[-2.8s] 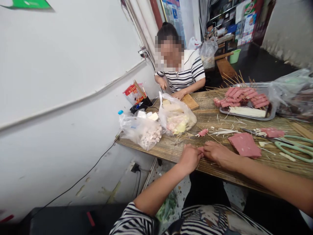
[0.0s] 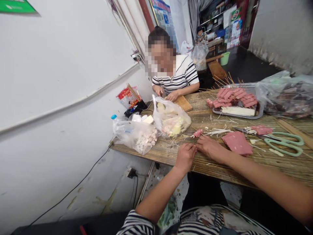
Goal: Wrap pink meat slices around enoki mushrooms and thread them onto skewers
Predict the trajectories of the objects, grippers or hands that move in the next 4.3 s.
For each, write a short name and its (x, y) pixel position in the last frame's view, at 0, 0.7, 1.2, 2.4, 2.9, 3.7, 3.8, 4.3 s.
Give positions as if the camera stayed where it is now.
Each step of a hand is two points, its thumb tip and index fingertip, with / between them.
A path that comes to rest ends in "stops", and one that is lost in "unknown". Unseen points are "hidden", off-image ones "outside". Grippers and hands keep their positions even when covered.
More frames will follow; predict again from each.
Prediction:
bamboo skewer with meat roll: (198, 133) (198, 133) (204, 139) (210, 161) (208, 161) (205, 157) (204, 155) (200, 150)
right hand: (197, 149)/(198, 150) (215, 142)/(213, 142) (230, 158)/(224, 155) (234, 181)/(225, 179) (231, 179)/(223, 176) (226, 174)/(219, 175) (225, 172)/(219, 175) (217, 163)/(214, 165)

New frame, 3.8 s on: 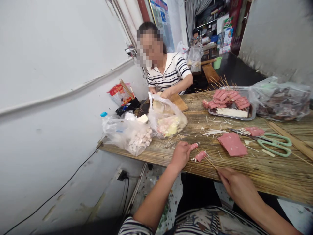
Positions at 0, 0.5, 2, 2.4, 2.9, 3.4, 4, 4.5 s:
bamboo skewer with meat roll: (201, 156) (196, 150) (203, 134) stops
pink meat and enoki roll: (194, 146) (193, 147) (199, 132) (199, 131) (199, 131) (199, 131) hidden hidden
pink meat slice: hidden hidden (229, 139) (205, 152) (206, 155) stops
left hand: (196, 147)/(198, 146) (193, 147)/(197, 146) (203, 144)/(205, 133) (191, 152)/(197, 144) (190, 154)/(195, 147) (191, 153)/(195, 146) (224, 122)/(230, 121) (238, 114)/(238, 115)
right hand: (222, 173)/(216, 176) (215, 164)/(210, 166) (240, 137)/(236, 140) (210, 153)/(205, 157) (238, 113)/(240, 115) (240, 114)/(245, 116) (234, 114)/(239, 112) (243, 114)/(241, 116)

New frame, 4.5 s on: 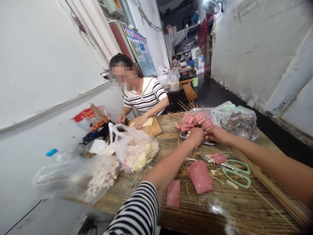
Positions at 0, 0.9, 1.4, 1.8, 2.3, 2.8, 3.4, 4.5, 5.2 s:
small bunch of enoki mushrooms: hidden hidden (207, 135) (204, 128) (191, 135) (192, 140) (191, 146) (193, 146) (211, 138)
left hand: (206, 137)/(206, 137) (207, 138)/(209, 138) (207, 134)/(208, 137) (204, 123)/(205, 122) (192, 126)/(192, 127) (196, 134)/(196, 134) (194, 139)/(195, 137) (193, 139)/(195, 141) (182, 129)/(183, 133)
right hand: (209, 137)/(209, 138) (212, 138)/(210, 136) (210, 137)/(210, 138) (209, 137)/(210, 138) (196, 127)/(198, 132) (189, 130)/(194, 135) (191, 138)/(196, 141) (194, 140)/(196, 143) (215, 131)/(217, 133)

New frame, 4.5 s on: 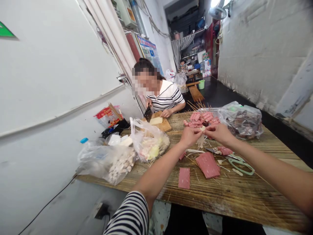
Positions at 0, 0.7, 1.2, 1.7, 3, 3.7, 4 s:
small bunch of enoki mushrooms: (202, 138) (218, 132) (223, 131) (189, 153) (181, 171) (184, 180) (184, 181)
left hand: (202, 132)/(203, 134) (192, 124)/(193, 127) (195, 138)/(201, 135) (187, 159)/(190, 165) (181, 173)/(184, 171) (182, 182)/(186, 183) (181, 187)/(184, 184)
right hand: (203, 132)/(205, 135) (221, 125)/(223, 127) (229, 126)/(233, 126) (190, 150)/(194, 153) (177, 175)/(185, 175) (186, 184)/(185, 187) (187, 189)/(188, 188)

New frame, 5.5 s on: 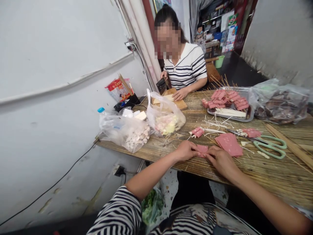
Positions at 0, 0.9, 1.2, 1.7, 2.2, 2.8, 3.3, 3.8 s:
right hand: (205, 153)/(204, 157) (206, 150)/(204, 155) (212, 164)/(203, 157) (204, 154)/(203, 158) (201, 152)/(206, 156) (206, 152)/(205, 155) (207, 150)/(206, 152) (202, 153)/(203, 155)

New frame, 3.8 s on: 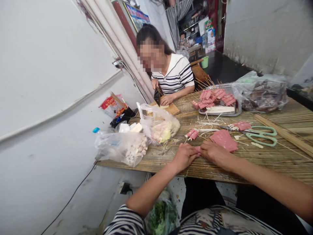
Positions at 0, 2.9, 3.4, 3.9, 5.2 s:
bamboo skewer with meat roll: (194, 135) (194, 135) (194, 135) (194, 135) (211, 167)
pink meat and enoki roll: (191, 133) (191, 133) (191, 133) (191, 133) (206, 162)
left hand: (201, 156)/(201, 155) (201, 149)/(201, 148) (200, 148)/(200, 150) (197, 156)/(200, 153) (197, 155)/(200, 151)
right hand: (200, 154)/(202, 156) (198, 145)/(202, 148) unknown

